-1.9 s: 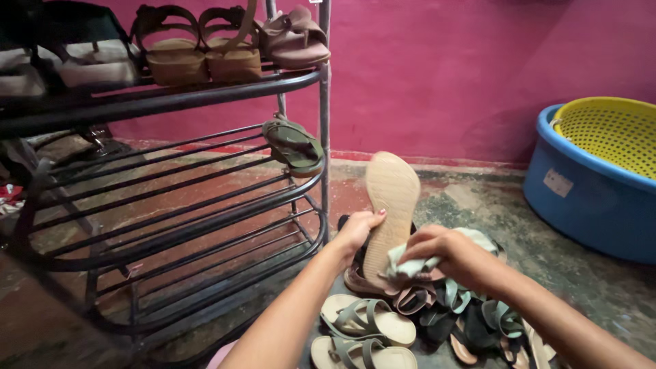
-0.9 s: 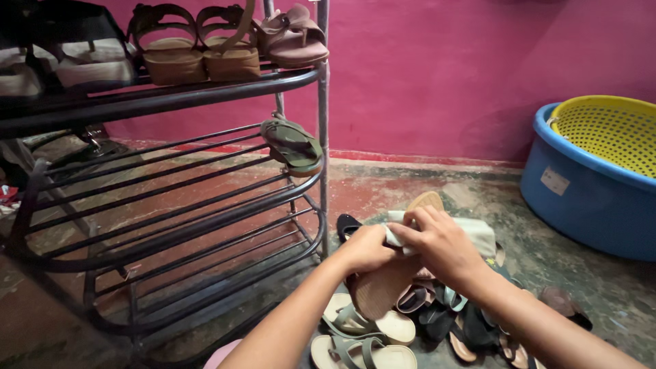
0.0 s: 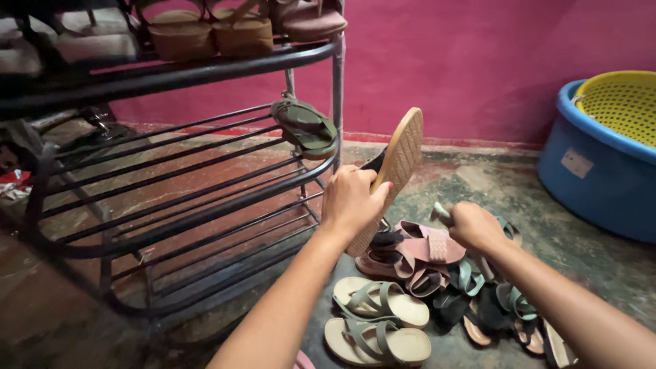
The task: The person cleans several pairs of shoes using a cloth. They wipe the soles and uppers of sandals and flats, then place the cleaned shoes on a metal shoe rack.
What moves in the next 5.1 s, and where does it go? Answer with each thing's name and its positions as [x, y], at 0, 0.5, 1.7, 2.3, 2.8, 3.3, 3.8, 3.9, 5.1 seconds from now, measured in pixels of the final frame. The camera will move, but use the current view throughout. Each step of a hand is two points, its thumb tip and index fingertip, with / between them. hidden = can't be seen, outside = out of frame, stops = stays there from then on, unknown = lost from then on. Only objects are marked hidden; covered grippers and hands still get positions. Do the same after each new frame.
green strappy sandal with tan sole: [387, 179] [382, 182] [360, 171] [313, 102] outside [313, 134] [264, 146] [255, 147] [256, 124]
pale green cloth: [447, 217] [421, 323] stops
left hand: [390, 186]/[376, 184] [381, 185]/[372, 179] [316, 174]/[319, 200] [281, 106]/[267, 58] outside [289, 159]/[300, 141] [248, 162]/[243, 144] [245, 155]/[246, 144] [300, 141]/[281, 127]
right hand: [455, 230]/[452, 224] [406, 169]/[416, 163] [393, 121]/[372, 146] [324, 44]/[324, 85] outside [325, 113]/[327, 113] [332, 150]/[334, 135] [330, 149]/[332, 138] [367, 152]/[363, 120]

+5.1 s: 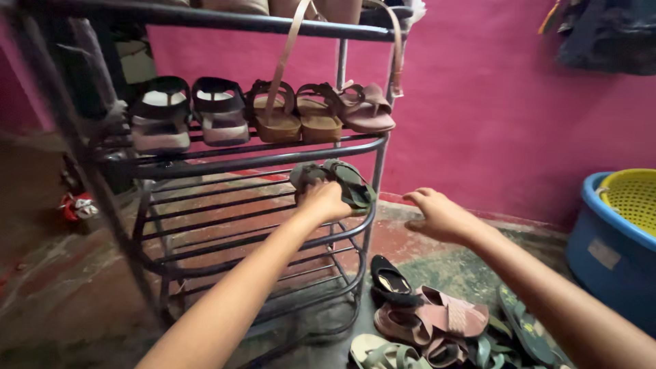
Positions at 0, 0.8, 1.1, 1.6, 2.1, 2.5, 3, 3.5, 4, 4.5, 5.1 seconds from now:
pale green cloth: outside outside outside outside outside outside [440, 346] [404, 307] [431, 296] [467, 333] [486, 368]
black studded flat shoe: [400, 299] [400, 299] [400, 299] [400, 299] [400, 299] [400, 299] [400, 299] [395, 291] [400, 285] [406, 325] [382, 334]
left hand: [351, 208]/[335, 193] [409, 179]/[396, 139] [433, 191]/[407, 150] [466, 252]/[442, 216] [397, 319]/[384, 305] [384, 331]/[374, 316] [395, 289]/[389, 287] [383, 270]/[384, 274] [389, 273]/[384, 283] [390, 281]/[396, 295] [387, 298]/[388, 303]
right hand: [408, 226]/[406, 196] [486, 171]/[487, 109] [498, 183]/[503, 124] [497, 249]/[498, 206] [468, 346]/[463, 324] outside/[435, 358] [444, 355]/[444, 350] [410, 316]/[406, 309] [434, 294]/[426, 286] [434, 346]/[432, 340] [480, 339]/[493, 312]

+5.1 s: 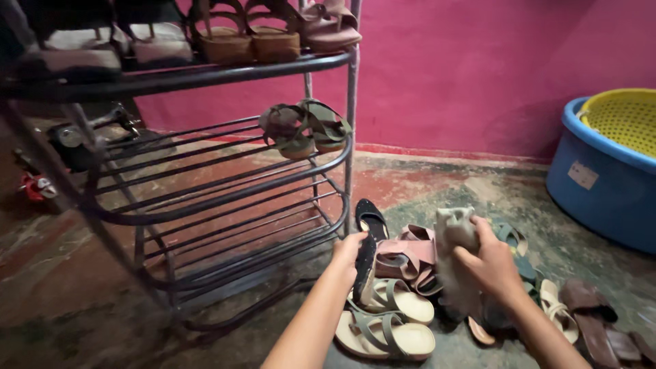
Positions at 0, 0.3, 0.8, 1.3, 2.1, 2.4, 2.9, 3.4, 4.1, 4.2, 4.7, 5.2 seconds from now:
pale green cloth: [454, 256] [440, 253] [471, 223] [443, 251] [427, 245] [409, 268] [431, 264] [419, 266] [442, 252] [418, 256] [419, 262] [418, 247]
black studded flat shoe: [364, 264] [376, 261] [390, 249] [369, 242] [379, 256] [362, 257] [370, 253] [372, 252] [381, 250] [369, 252] [373, 245] [363, 237]
left hand: [366, 231]/[368, 236] [372, 227]/[374, 226] [386, 224]/[385, 233] [379, 220]/[399, 235] [332, 236]/[343, 241] [341, 240]/[354, 243] [325, 236]/[337, 241] [326, 240]/[336, 239] [317, 242]/[330, 244] [321, 240]/[335, 244] [306, 236]/[337, 235] [368, 233]/[361, 233]
right hand: [454, 247]/[467, 222] [437, 244]/[434, 215] [444, 222]/[431, 195] [419, 255]/[420, 219] [437, 259]/[431, 228] [389, 263]/[377, 239] [415, 263]/[406, 230] [424, 267]/[408, 238] [436, 253]/[430, 217] [408, 253]/[392, 223] [427, 270]/[422, 231] [412, 265]/[410, 240]

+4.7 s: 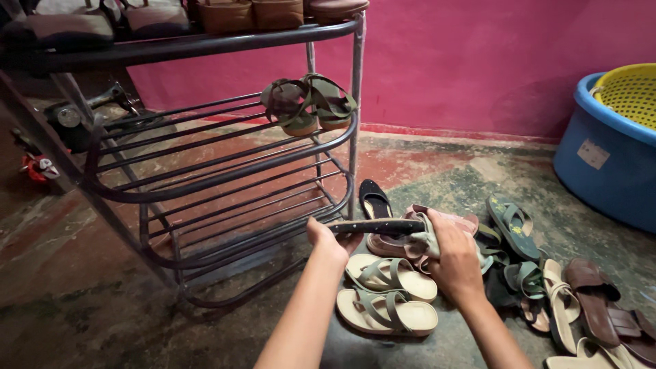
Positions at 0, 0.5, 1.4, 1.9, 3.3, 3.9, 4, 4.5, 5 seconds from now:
pale green cloth: [425, 241] [422, 226] [423, 249] [421, 239] [443, 267] [445, 253] [450, 253] [426, 232] [435, 238]
black studded flat shoe: [377, 227] [367, 219] [369, 240] [391, 249] [394, 241] [404, 256] [408, 264] [410, 273] [424, 276]
left hand: [309, 218]/[341, 218] [372, 215]/[365, 215] [361, 234]/[361, 227] [380, 241]/[378, 236] [385, 236]/[385, 232] [403, 224]/[404, 239] [402, 238]/[399, 246] [408, 244]/[417, 254] [427, 261]/[424, 258]
right hand: [432, 252]/[428, 213] [416, 247]/[415, 222] [418, 255]/[403, 254] [429, 250]/[406, 238] [422, 240]/[422, 231] [423, 236]/[428, 224] [425, 236]/[425, 224] [421, 247]/[414, 237] [445, 249]/[424, 244]

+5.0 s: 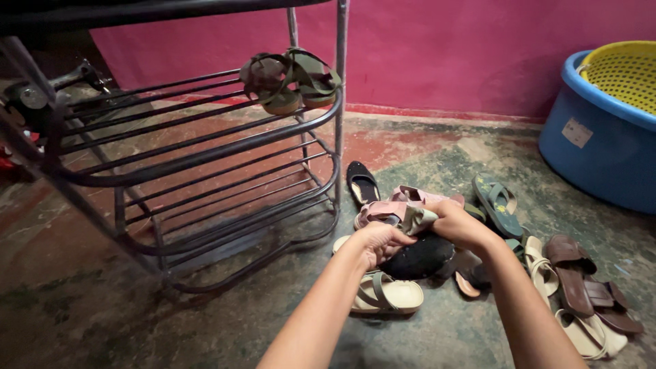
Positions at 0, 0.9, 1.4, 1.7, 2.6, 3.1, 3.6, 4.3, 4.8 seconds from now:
pale green cloth: [418, 219] [436, 193] [426, 220] [433, 202] [451, 199] [443, 206] [438, 198] [380, 235] [447, 190]
black studded flat shoe: [408, 256] [386, 229] [347, 239] [359, 230] [356, 223] [384, 224] [394, 238] [367, 217] [408, 254]
left hand: [411, 242]/[407, 239] [372, 207]/[366, 221] [371, 195]/[395, 204] [368, 192]/[391, 202] [381, 187]/[387, 199] [392, 211]/[393, 212] [402, 223]/[402, 220] [359, 176]/[372, 183] [417, 207]/[422, 206]
right hand: [428, 229]/[408, 225] [430, 199]/[411, 176] [406, 230]/[393, 199] [412, 222]/[393, 202] [428, 213]/[415, 183] [427, 218]/[411, 191] [454, 205]/[437, 182] [401, 246]/[372, 222] [453, 198]/[447, 171]

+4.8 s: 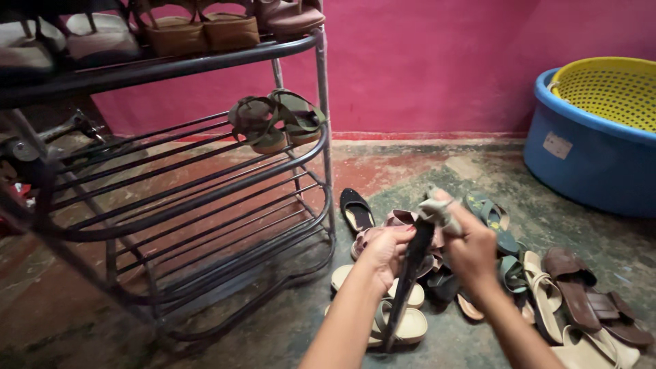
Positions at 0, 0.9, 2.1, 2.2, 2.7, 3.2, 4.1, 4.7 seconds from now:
pale green cloth: [439, 213] [423, 222] [434, 211] [436, 204] [392, 243] [396, 224] [395, 229] [403, 217]
black studded flat shoe: [407, 279] [391, 258] [375, 260] [388, 257] [374, 252] [378, 238] [375, 246] [380, 264]
left hand: [412, 230]/[417, 229] [390, 215]/[398, 223] [379, 222]/[386, 227] [390, 221]/[400, 228] [362, 208]/[378, 217] [358, 201]/[369, 209] [368, 211]/[374, 216] [374, 221]/[380, 225]
right hand: [445, 221]/[436, 195] [414, 233]/[398, 204] [440, 224]/[423, 205] [445, 215]/[424, 191] [388, 262]/[364, 232] [410, 245]/[383, 216] [403, 252]/[395, 212] [413, 228]/[391, 202]

